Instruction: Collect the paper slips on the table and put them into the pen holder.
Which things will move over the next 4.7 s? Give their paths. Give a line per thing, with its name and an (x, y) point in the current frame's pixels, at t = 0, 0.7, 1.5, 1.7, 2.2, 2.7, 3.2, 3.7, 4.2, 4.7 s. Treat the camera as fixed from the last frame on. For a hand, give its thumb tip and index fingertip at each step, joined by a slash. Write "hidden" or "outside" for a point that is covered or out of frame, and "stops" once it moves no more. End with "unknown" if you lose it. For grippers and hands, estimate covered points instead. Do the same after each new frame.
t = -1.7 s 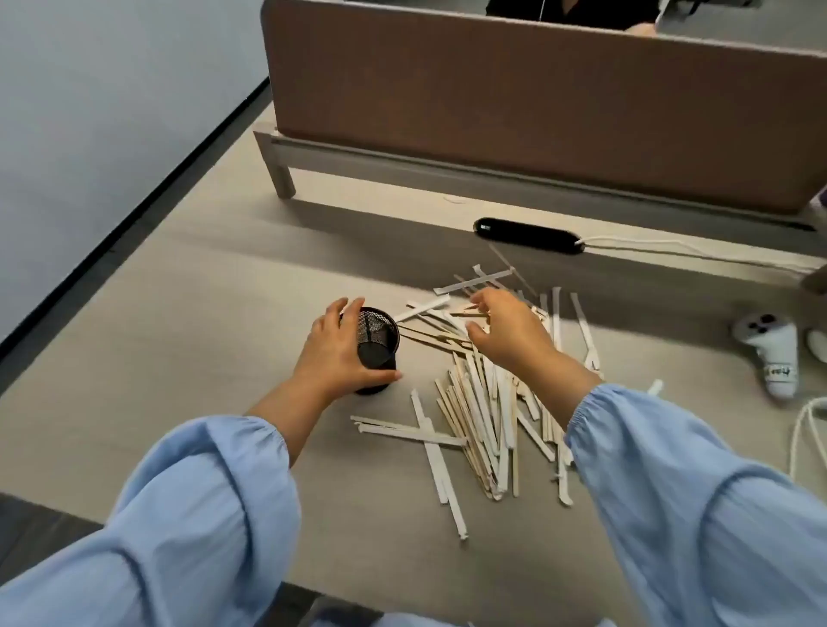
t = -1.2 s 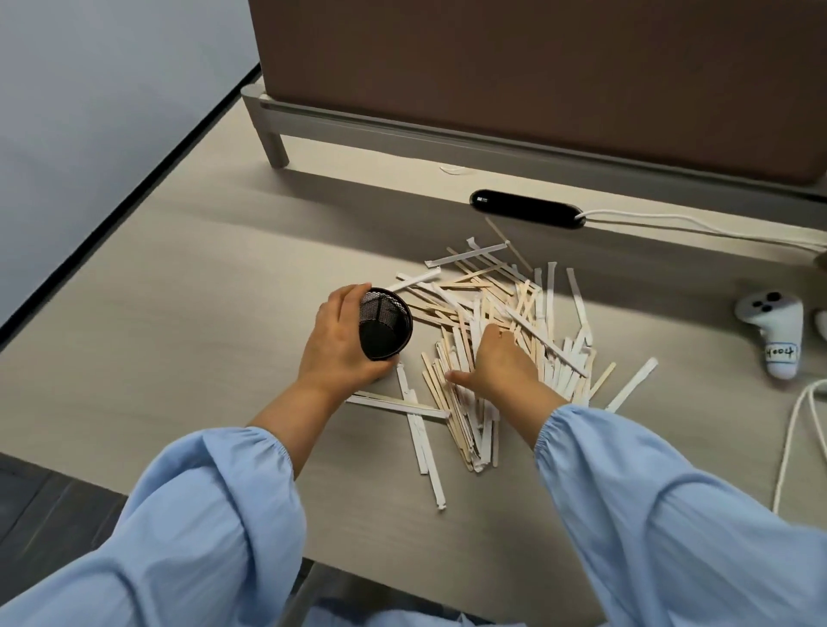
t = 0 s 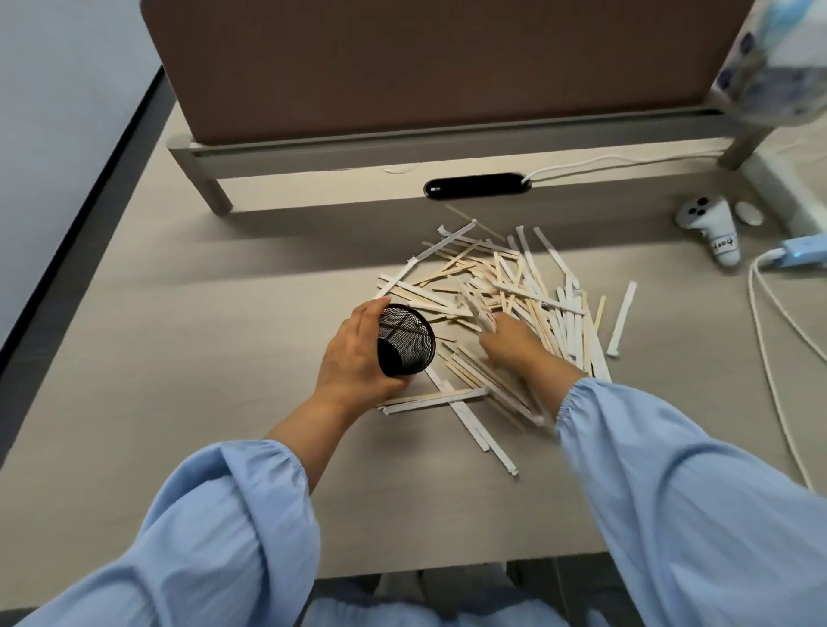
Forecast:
black mesh pen holder: (402, 341) (404, 335) (408, 338) (424, 345) (411, 336) (403, 306) (392, 306) (361, 320) (349, 355) (371, 368)
bunch of paper slips and sticks: (504, 356) (492, 264) (478, 286) (476, 278) (483, 235) (442, 267) (408, 295) (387, 309) (377, 343) (397, 357)
bunch of paper slips and sticks: hidden hidden hidden hidden hidden hidden hidden hidden (425, 399) (470, 397)
left hand: (409, 376)/(386, 300) (417, 365)/(374, 287) (419, 371)/(400, 284) (429, 379)/(435, 305) (423, 364)/(386, 294) (434, 332)/(372, 272) (420, 327)/(362, 273) (396, 338)/(331, 288) (383, 371)/(309, 320) (401, 387)/(332, 329)
right hand: (482, 333)/(484, 331) (455, 245)/(473, 261) (436, 283)/(445, 297) (434, 280)/(443, 278) (453, 200)/(461, 230) (412, 270)/(410, 269) (411, 239)/(430, 214) (429, 258)/(416, 251) (430, 398)/(429, 393) (455, 421)/(479, 404)

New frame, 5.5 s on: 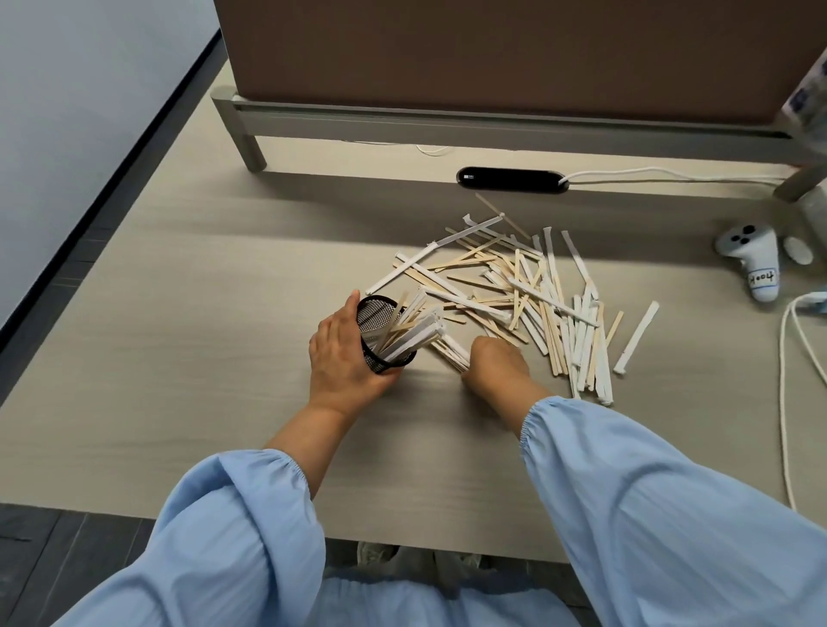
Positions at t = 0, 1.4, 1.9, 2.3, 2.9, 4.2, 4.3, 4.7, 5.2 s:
black mesh pen holder: (382, 335) (332, 287) (316, 288) (316, 270) (325, 244) (340, 245) (340, 244) (346, 247) (397, 261)
bunch of paper slips and sticks: (410, 331) (357, 278) (341, 279) (341, 262) (348, 239) (364, 240) (365, 239) (371, 244) (418, 264)
bunch of paper slips and sticks: (463, 362) (419, 286) (403, 291) (415, 255) (411, 237) (422, 262) (424, 260) (444, 204) (456, 168)
left hand: (407, 360)/(352, 294) (359, 302)/(298, 262) (340, 303)/(282, 264) (340, 283)/(290, 243) (342, 261)/(304, 215) (357, 263)/(321, 217) (358, 263)/(322, 216) (365, 264)/(328, 220) (418, 279)/(380, 229)
right hand: (476, 372)/(479, 360) (430, 282)/(415, 278) (406, 291)/(400, 289) (392, 254)/(417, 263) (402, 244)/(408, 252) (425, 264)/(426, 259) (435, 258)/(430, 257) (435, 204)/(437, 224) (474, 126)/(444, 152)

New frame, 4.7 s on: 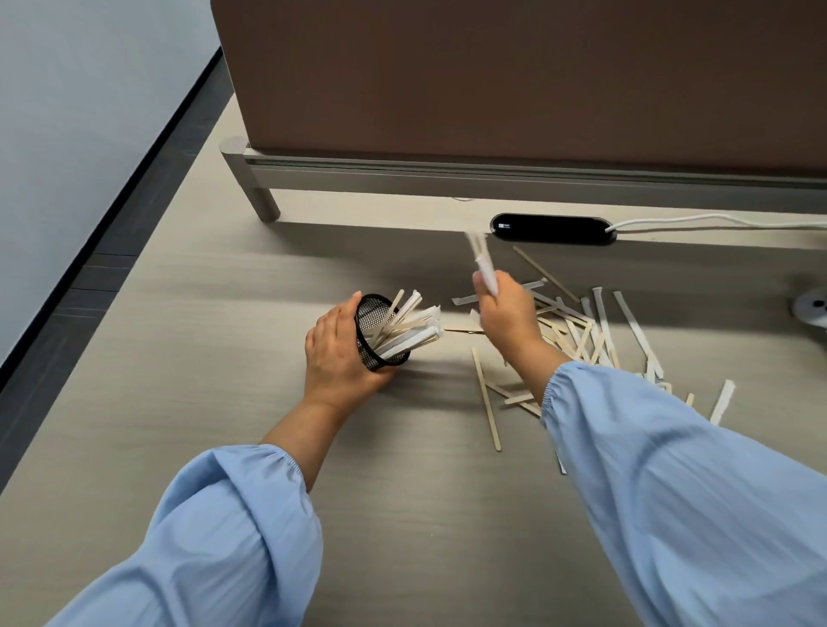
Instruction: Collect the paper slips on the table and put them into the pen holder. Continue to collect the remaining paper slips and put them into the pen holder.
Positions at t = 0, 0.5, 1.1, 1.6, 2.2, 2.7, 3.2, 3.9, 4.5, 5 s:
black mesh pen holder: (379, 334) (439, 355) (428, 334) (416, 327) (415, 318) (425, 341) (450, 363) (481, 380) (536, 382) (560, 386)
bunch of paper slips and sticks: (407, 328) (465, 359) hidden hidden hidden hidden hidden hidden hidden hidden
bunch of paper slips and sticks: (488, 278) (515, 257) (468, 297) (435, 305) (435, 296) (449, 320) (475, 340) (504, 354) (560, 357) (587, 364)
bunch of paper slips and sticks: hidden hidden hidden hidden hidden (646, 416) (646, 416) (646, 416) (678, 447) (674, 449)
left hand: (402, 357)/(356, 299) (467, 381)/(418, 312) (460, 360)/(409, 288) (456, 356)/(408, 289) (451, 345)/(398, 283) (461, 366)/(405, 303) (487, 389)/(427, 323) (520, 403)/(454, 341) (576, 408)/(510, 339) (593, 419)/(537, 343)
right hand: (478, 278)/(481, 300) (536, 207)/(502, 242) (451, 253)/(445, 281) (465, 242)/(470, 233) (502, 276)/(491, 273) (481, 388)/(486, 381) (542, 397)/(527, 387) (603, 343)/(603, 341) (668, 370)/(660, 363) (608, 416)/(668, 390)

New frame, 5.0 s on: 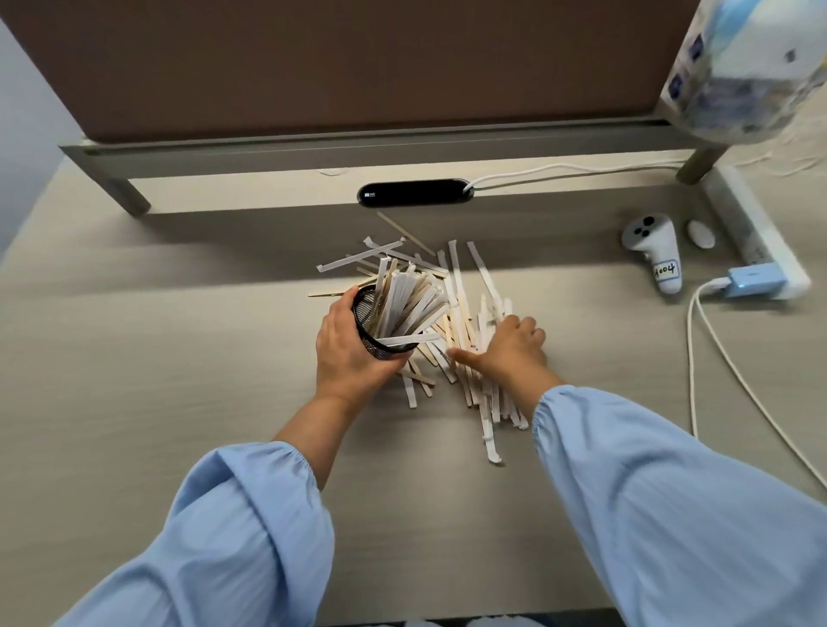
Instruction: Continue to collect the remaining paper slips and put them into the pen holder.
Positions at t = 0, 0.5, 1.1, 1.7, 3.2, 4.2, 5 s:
black mesh pen holder: (382, 324) (364, 321) (360, 312) (295, 321) (216, 361) (210, 355) (232, 335)
bunch of paper slips and sticks: (404, 301) (385, 298) (382, 289) (316, 293) (187, 332) (231, 332) hidden
bunch of paper slips and sticks: (496, 368) (469, 350) (470, 351) (401, 284) (290, 334) (288, 329) (213, 270)
left hand: (414, 350)/(359, 288) (394, 343)/(338, 287) (393, 335)/(339, 274) (333, 335)/(269, 284) (242, 364)/(169, 336) (250, 370)/(172, 327) (270, 348)/(208, 296)
right hand: (450, 351)/(510, 323) (461, 350)/(475, 333) (434, 343)/(446, 344) (381, 285)/(391, 292) (282, 325)/(291, 308) (285, 315)/(288, 302) (269, 194)/(255, 222)

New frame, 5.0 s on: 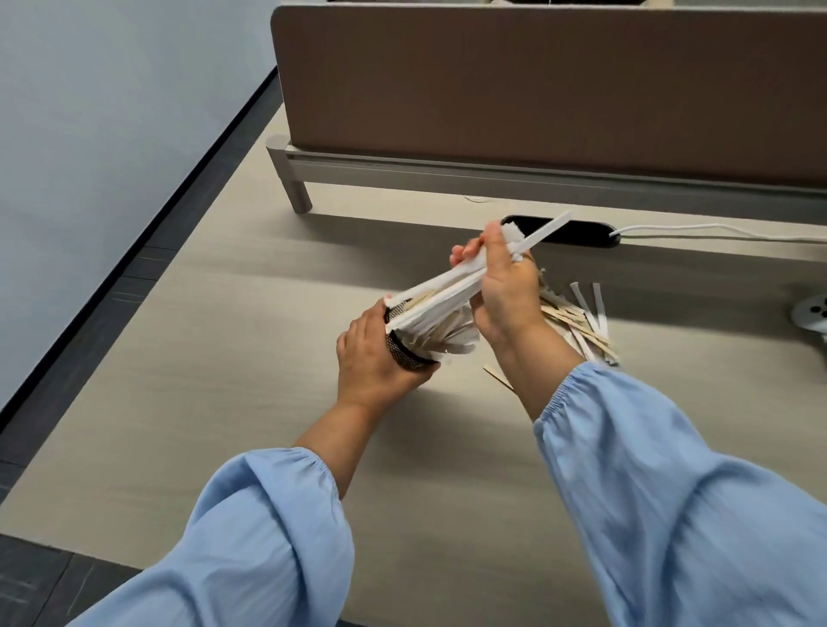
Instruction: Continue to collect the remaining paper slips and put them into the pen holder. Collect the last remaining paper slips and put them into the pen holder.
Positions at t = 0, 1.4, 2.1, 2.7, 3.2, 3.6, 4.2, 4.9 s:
black mesh pen holder: (408, 340) (435, 314) (461, 299) (455, 295) (477, 298) (483, 299) (445, 287) (459, 275)
bunch of paper slips and sticks: (459, 284) (458, 312) (488, 283) (481, 281) (504, 284) (510, 287) (472, 273) (485, 263)
bunch of paper slips and sticks: hidden hidden (546, 379) (540, 365) (576, 348) (583, 356) (545, 335) (551, 320)
left hand: (443, 360)/(392, 300) (463, 339)/(427, 282) (496, 318)/(440, 272) (491, 314)/(434, 268) (512, 317)/(458, 269) (518, 321)/(465, 270) (480, 305)/(428, 259) (494, 292)/(439, 250)
right hand: (487, 220)/(476, 245) (464, 251)/(460, 234) (515, 386)/(552, 363) (550, 367)/(545, 356) (584, 365)/(588, 348) (590, 380)/(589, 370) (529, 345)/(535, 342) (528, 330)/(564, 299)

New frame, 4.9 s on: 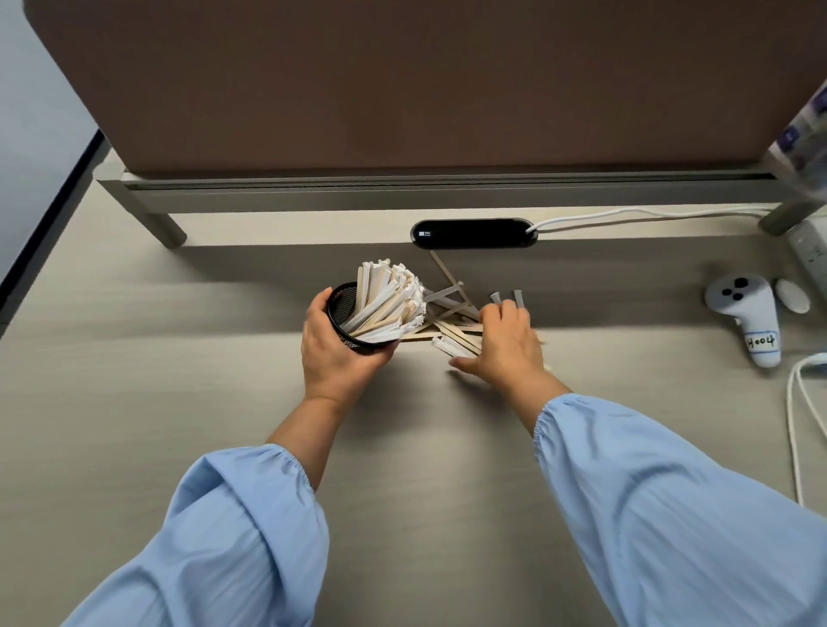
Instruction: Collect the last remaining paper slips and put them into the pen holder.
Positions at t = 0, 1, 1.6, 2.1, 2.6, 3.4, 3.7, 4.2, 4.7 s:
black mesh pen holder: (358, 319) (332, 334) (347, 355) (352, 376) (340, 380) (340, 368) (339, 368) (339, 362) (308, 339)
bunch of paper slips and sticks: (386, 300) (360, 313) (375, 333) (381, 353) (371, 357) (370, 346) (370, 345) (367, 340) (336, 318)
bunch of paper slips and sticks: (473, 344) (447, 351) (488, 328) (473, 374) (474, 377) (468, 355) (463, 375) (449, 367) (433, 345)
left hand: (399, 337)/(333, 290) (374, 350)/(305, 305) (389, 375)/(319, 322) (394, 398)/(323, 338) (385, 404)/(312, 343) (384, 390)/(315, 331) (382, 390)/(313, 331) (380, 384)/(313, 326) (348, 356)/(284, 308)
right hand: (450, 360)/(485, 317) (466, 360)/(464, 350) (458, 328)/(472, 351) (443, 361)/(452, 377) (455, 355)/(455, 335) (453, 356)/(448, 348) (458, 381)/(455, 387) (447, 379)/(455, 370) (430, 354)/(442, 345)

